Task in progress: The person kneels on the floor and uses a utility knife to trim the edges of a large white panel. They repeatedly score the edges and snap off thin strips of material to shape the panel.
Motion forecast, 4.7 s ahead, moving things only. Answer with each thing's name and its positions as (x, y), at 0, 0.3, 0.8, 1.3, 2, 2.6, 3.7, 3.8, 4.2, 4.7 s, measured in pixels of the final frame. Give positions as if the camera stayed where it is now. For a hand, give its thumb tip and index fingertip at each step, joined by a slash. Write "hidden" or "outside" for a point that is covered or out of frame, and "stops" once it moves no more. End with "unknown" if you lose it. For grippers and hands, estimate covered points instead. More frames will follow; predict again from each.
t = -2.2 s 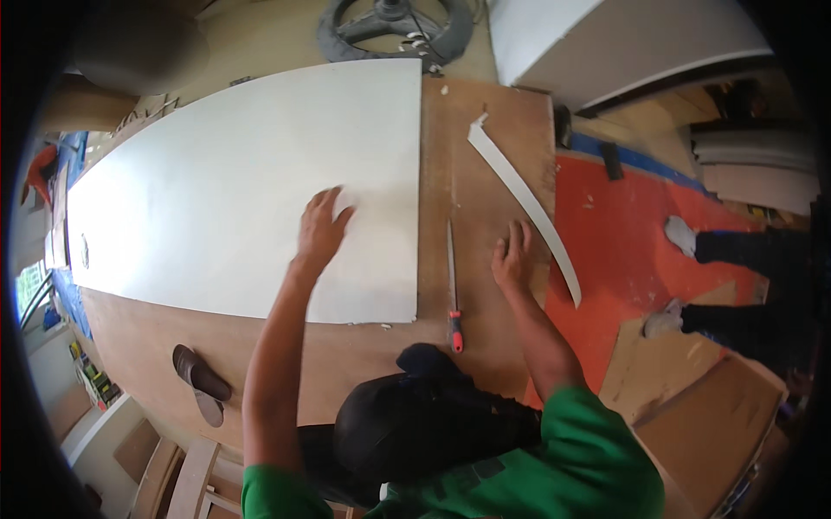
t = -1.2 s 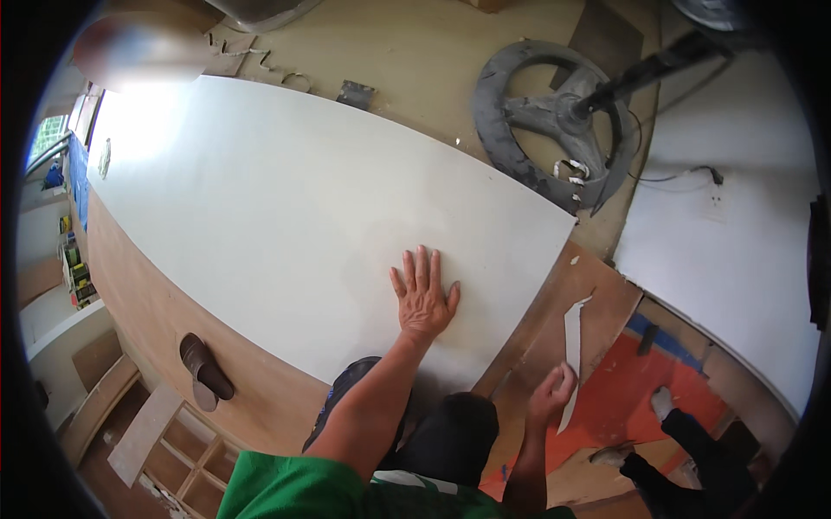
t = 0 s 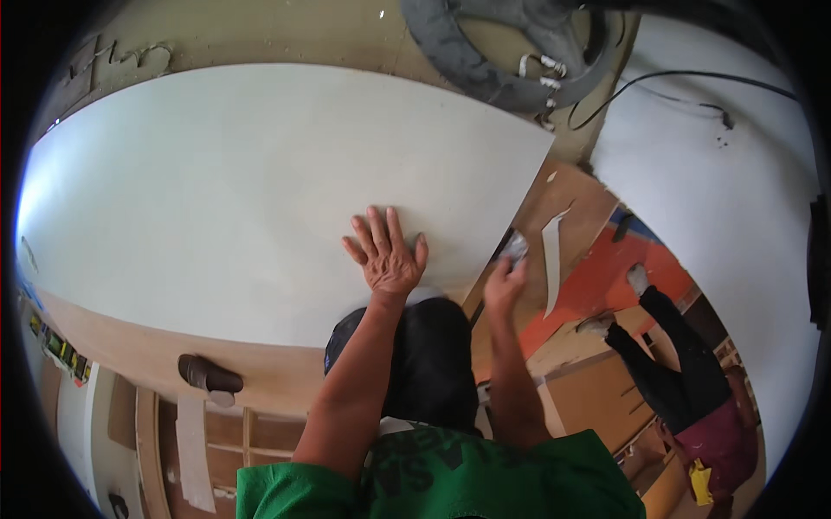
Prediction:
dark square sanding block: (512, 248) (500, 242) (476, 266) (471, 262) (544, 119) (467, 221) (514, 142) (532, 120) (473, 228) (450, 293)
left hand: (421, 238)/(387, 209) (418, 232)/(387, 201) (413, 217)/(381, 185) (403, 218)/(370, 187) (401, 215)/(367, 184) (400, 207)/(363, 176) (398, 210)/(362, 180) stops
right hand: (515, 247)/(521, 242) (494, 237)/(499, 238) (467, 268)/(483, 251) (464, 263)/(488, 246) (510, 148)/(525, 135) (446, 257)/(468, 238) (501, 161)/(496, 158) (513, 138)/(507, 135) (466, 235)/(484, 223) (448, 296)/(464, 279)

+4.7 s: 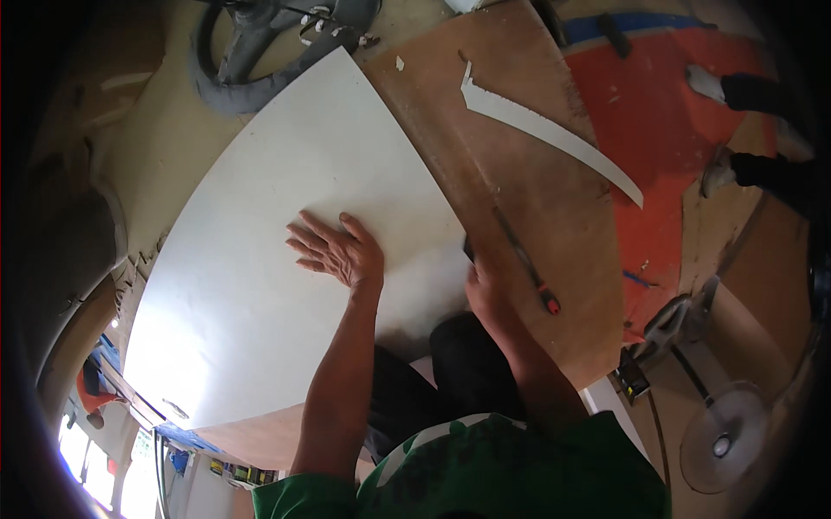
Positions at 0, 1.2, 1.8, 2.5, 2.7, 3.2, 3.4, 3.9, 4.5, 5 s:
metal file with red and black handle: (528, 266) (528, 266) (528, 266) (528, 266) (528, 266) (528, 266) (528, 266) (528, 266) (491, 363) (454, 340)
dark square sanding block: (470, 248) (581, 283) stops
left hand: (343, 215)/(300, 216) (472, 296)/(480, 280) (487, 306)/(495, 301) (488, 303)/(489, 301) (484, 300)/(488, 296) (442, 251)/(440, 239) (434, 252)/(432, 239) (433, 241)/(438, 232) (451, 230)/(463, 221) (486, 280)/(488, 274)
right hand: (469, 252)/(465, 224) (525, 283)/(533, 263) (519, 283)/(529, 261) (517, 286)/(527, 262) (517, 285)/(526, 262) (512, 287)/(523, 270) (513, 288)/(523, 270) (523, 285)/(530, 269) (468, 376)/(483, 366) (442, 363)/(450, 344)

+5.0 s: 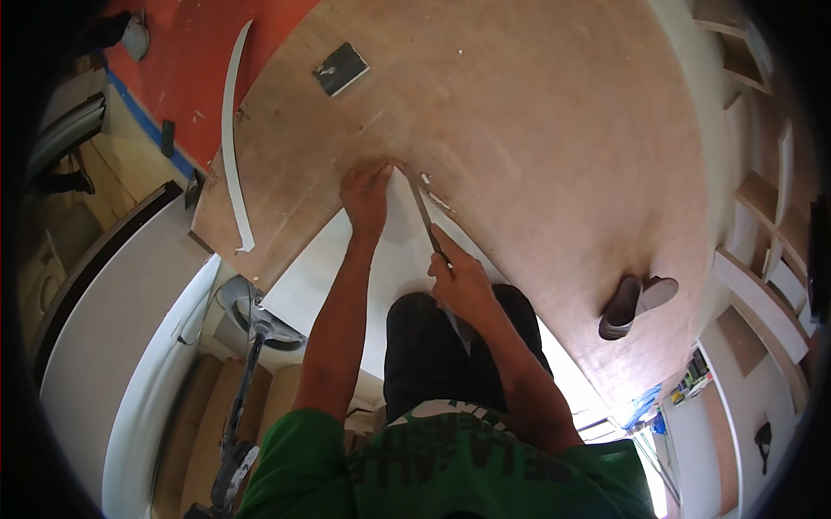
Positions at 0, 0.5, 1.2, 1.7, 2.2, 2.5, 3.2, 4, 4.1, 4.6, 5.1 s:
metal file with red and black handle: (430, 228) (423, 225) (426, 227) (442, 244) (426, 233) (427, 228) (434, 225) (446, 244) (448, 243) (454, 250) (457, 250)
left hand: (388, 171)/(385, 166) (387, 172)/(385, 164) (403, 189)/(364, 166) (369, 201)/(365, 201) (407, 188)/(407, 199) (409, 192)/(409, 200) (421, 201)/(414, 210) (434, 218)/(429, 223) (437, 219)/(431, 225) (441, 225)/(436, 233) (446, 229)/(441, 239)
right hand: (436, 260)/(438, 230) (431, 252)/(429, 223) (434, 254)/(432, 223) (443, 270)/(447, 246) (435, 248)/(433, 219) (438, 251)/(435, 222) (448, 255)/(443, 227) (461, 277)/(456, 249) (464, 276)/(460, 247) (469, 280)/(464, 253) (475, 283)/(470, 257)

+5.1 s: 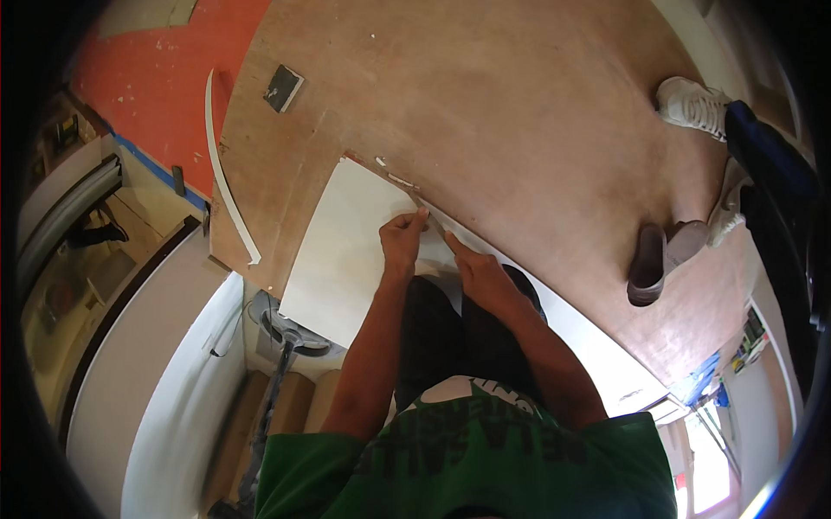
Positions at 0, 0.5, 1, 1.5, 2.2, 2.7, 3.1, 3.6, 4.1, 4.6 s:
metal file with red and black handle: (439, 228) (450, 230) (462, 233) (473, 237) (559, 189) (553, 191) (478, 250) (463, 249) stops
left hand: (425, 210)/(425, 221) (433, 209)/(432, 221) (443, 212)/(440, 226) (445, 216)/(441, 225) (400, 212)/(365, 205) (401, 212)/(374, 203) (422, 224)/(434, 231) (421, 218)/(436, 228) (416, 212)/(428, 224) (438, 217)/(436, 226)
right hand: (459, 259)/(449, 232) (468, 260)/(458, 236) (480, 258)/(467, 234) (492, 262)/(482, 237) (560, 208)/(566, 188) (558, 201)/(562, 184) (483, 259)/(480, 252) (466, 252)/(467, 256) (465, 251)/(473, 254) (463, 257)/(472, 256)

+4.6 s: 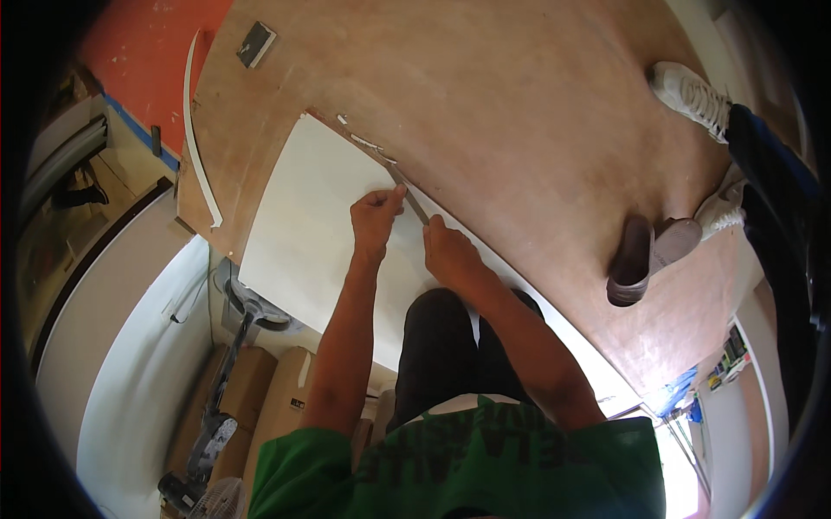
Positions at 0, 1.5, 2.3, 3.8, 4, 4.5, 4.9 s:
metal file with red and black handle: (425, 218) (459, 236) (479, 252) (444, 234) (449, 244) (466, 248) (426, 227)
left hand: (403, 186)/(400, 197) (437, 206)/(432, 219) (458, 228)/(449, 236) (424, 202)/(423, 210) (428, 208)/(428, 215) (445, 217)/(444, 225) (408, 193)/(408, 201)
right hand: (425, 231)/(436, 232) (460, 246)/(468, 246) (481, 265)/(486, 263) (440, 246)/(449, 247) (447, 253)/(456, 255) (464, 260)/(471, 263) (427, 240)/(435, 243)

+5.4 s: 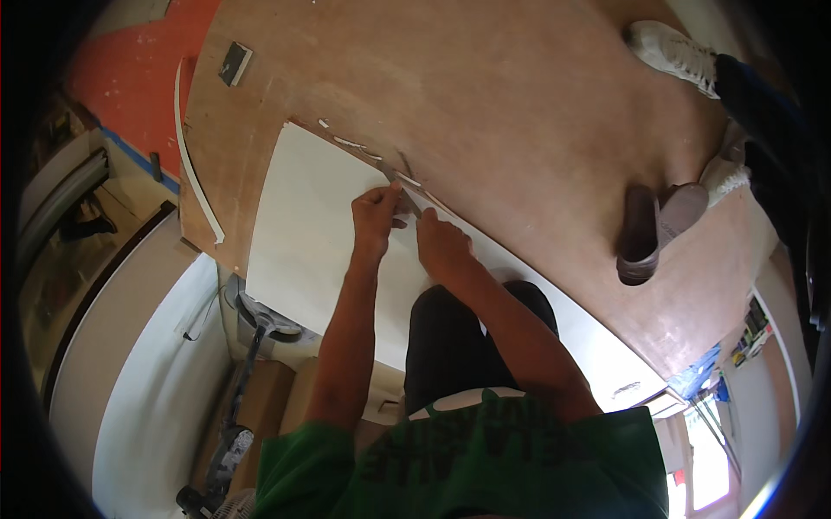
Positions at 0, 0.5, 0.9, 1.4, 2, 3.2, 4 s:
metal file with red and black handle: (417, 213) (425, 214) (400, 208) (516, 203) hidden (473, 176) (473, 176)
dark square sanding block: (235, 64) (235, 64) (235, 64) (235, 64) (227, 78) (354, 144) (403, 186)
left hand: (398, 184)/(404, 197) (406, 185)/(410, 198) (384, 181)/(390, 194) (375, 200)/(352, 193) (323, 176)/(296, 177) (327, 172)/(296, 173) (330, 171)/(298, 171)
right hand: (419, 227)/(430, 230) (429, 229)/(440, 230) (406, 224)/(417, 225) (516, 221)/(520, 218) (254, 75)/(234, 68) (372, 155)/(353, 133) (395, 178)/(389, 163)

